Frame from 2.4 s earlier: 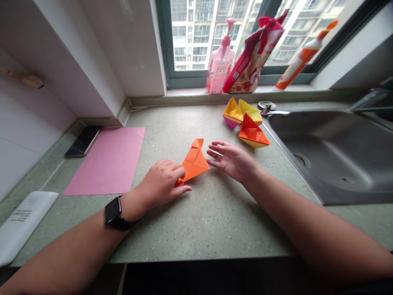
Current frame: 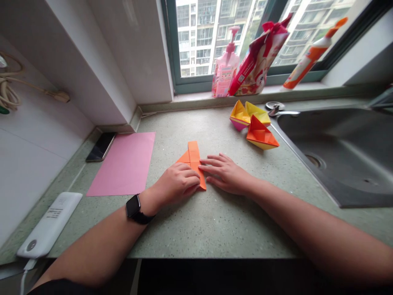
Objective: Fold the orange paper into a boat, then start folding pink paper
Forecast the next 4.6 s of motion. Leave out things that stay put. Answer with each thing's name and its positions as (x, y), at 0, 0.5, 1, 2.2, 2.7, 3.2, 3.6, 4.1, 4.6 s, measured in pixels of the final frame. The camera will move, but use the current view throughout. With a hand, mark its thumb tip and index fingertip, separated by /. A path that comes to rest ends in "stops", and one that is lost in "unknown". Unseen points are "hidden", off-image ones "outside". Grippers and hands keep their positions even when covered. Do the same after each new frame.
orange folded paper: (193, 163) (185, 163) (182, 163) stops
left hand: (201, 185)/(198, 189) (198, 179)/(196, 182) (199, 180)/(197, 184) (201, 176)/(196, 181) stops
right hand: (206, 180)/(196, 171) (204, 187)/(204, 184) (204, 181)/(205, 183) (205, 181)/(207, 180) (207, 181)/(208, 181) (217, 179)/(205, 185) (216, 180)/(208, 188) stops

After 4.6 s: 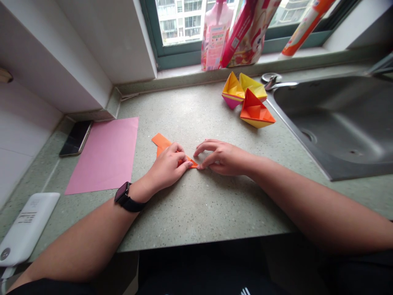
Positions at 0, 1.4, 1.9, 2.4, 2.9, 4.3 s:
orange folded paper: (168, 148) (173, 154) stops
left hand: (191, 163)/(186, 169) (186, 174)/(188, 173) (180, 174)/(178, 174) (183, 186)/(187, 171) (189, 190)/(191, 170) (182, 173)/(181, 174)

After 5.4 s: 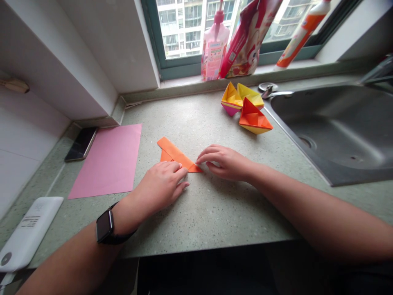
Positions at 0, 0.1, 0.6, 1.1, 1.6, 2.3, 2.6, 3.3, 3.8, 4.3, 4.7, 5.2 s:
orange folded paper: (176, 158) (176, 158) (179, 161) (185, 167) (190, 155) (190, 155) (191, 153) stops
left hand: (185, 184)/(184, 179) (186, 184)/(186, 178) (199, 191)/(201, 172) (179, 169)/(178, 161) (183, 172)/(183, 161) (174, 170)/(173, 174) (182, 174)/(183, 178) (185, 172)/(186, 163) (184, 171)/(185, 165) (185, 171)/(185, 165) stops
right hand: (207, 165)/(195, 168) (203, 166)/(193, 164) (201, 168)/(198, 164) (202, 164)/(199, 164) (201, 175)/(192, 172) (202, 167)/(198, 167) (205, 159)/(200, 162) (202, 177)/(188, 174) stops

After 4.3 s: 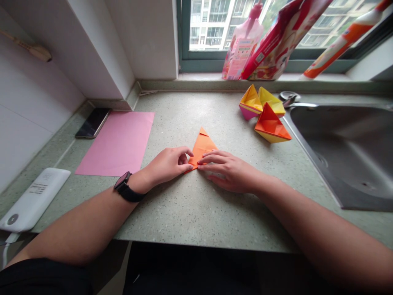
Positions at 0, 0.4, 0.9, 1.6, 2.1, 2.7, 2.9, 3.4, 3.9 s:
right hand: (208, 177)/(195, 172) (209, 177)/(195, 172) (208, 178)/(195, 173) (208, 177)/(194, 173) (209, 178)/(193, 173) (208, 179)/(190, 174) (207, 179)/(189, 174) (207, 181)/(188, 174) (207, 179)/(186, 176)

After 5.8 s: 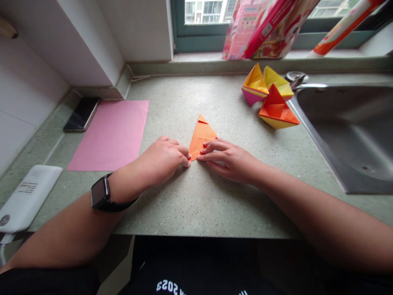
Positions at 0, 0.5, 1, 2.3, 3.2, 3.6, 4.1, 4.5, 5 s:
orange folded paper: (201, 138) (200, 138) (201, 137) (202, 139) (195, 156) (195, 158) (195, 155) (197, 155) (199, 156)
left hand: (184, 164)/(189, 170) (173, 161)/(189, 166) (179, 166)/(187, 171) (178, 169)/(184, 174) (191, 150)/(194, 132) (193, 145)/(196, 136) (191, 147)/(194, 136) (184, 146)/(191, 131) (187, 158)/(197, 152)
right hand: (206, 162)/(195, 164) (207, 163)/(196, 164) (203, 164)/(194, 165) (205, 161)/(197, 160) (208, 171)/(203, 174) (206, 168)/(201, 169) (207, 171)/(197, 170) (223, 151)/(203, 144) (219, 149)/(205, 142)

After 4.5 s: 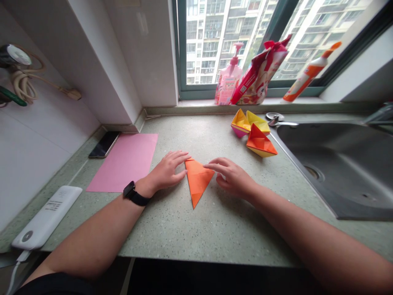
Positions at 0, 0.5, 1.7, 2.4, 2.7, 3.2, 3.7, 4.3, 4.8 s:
orange folded paper: (197, 179) (198, 180) (205, 179) (175, 146) (189, 156) (185, 154) (196, 165) (195, 174) (197, 174)
left hand: (186, 171)/(192, 158) (188, 182)/(197, 177) (193, 175)/(198, 175) (174, 156)/(174, 154) (185, 169)/(189, 168) (190, 166)/(185, 158) (192, 163)/(185, 163) (190, 168)/(190, 164) (183, 170)/(193, 163)
right hand: (219, 177)/(202, 170) (216, 174)/(204, 168) (214, 171)/(208, 172) (213, 172)/(205, 157) (205, 172)/(206, 150) (188, 173)/(190, 151) (205, 166)/(198, 153) (205, 171)/(194, 161) (208, 168)/(195, 162)

